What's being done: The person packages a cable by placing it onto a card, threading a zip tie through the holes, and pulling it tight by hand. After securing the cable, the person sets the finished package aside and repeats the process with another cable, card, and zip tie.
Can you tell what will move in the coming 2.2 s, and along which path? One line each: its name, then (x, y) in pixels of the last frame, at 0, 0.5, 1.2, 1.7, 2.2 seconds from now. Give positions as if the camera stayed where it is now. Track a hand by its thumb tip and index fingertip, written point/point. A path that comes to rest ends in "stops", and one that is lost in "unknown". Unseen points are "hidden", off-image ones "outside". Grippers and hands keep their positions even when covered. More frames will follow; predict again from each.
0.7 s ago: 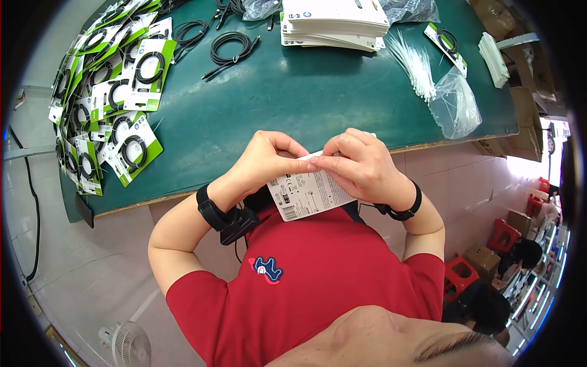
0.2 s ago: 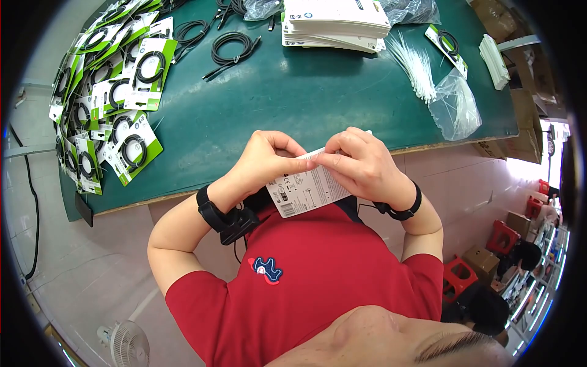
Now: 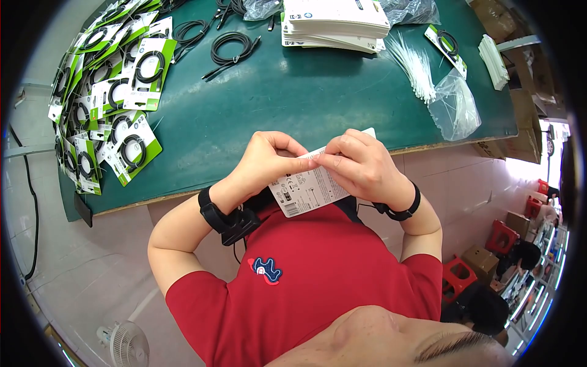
white and green packaging card: (319, 177) (319, 173) (329, 180) (324, 197) (326, 200)
coiled black cable: hidden hidden (309, 170) (302, 178) (312, 182)
left hand: (316, 163)/(305, 160) (314, 162)/(304, 159) (303, 188)/(301, 181) (302, 211)/(306, 208) (305, 215)/(310, 211)
right hand: (330, 165)/(322, 159) (335, 159)/(329, 151) (371, 158)/(368, 152) (322, 180)/(322, 177) (329, 192)/(328, 189)

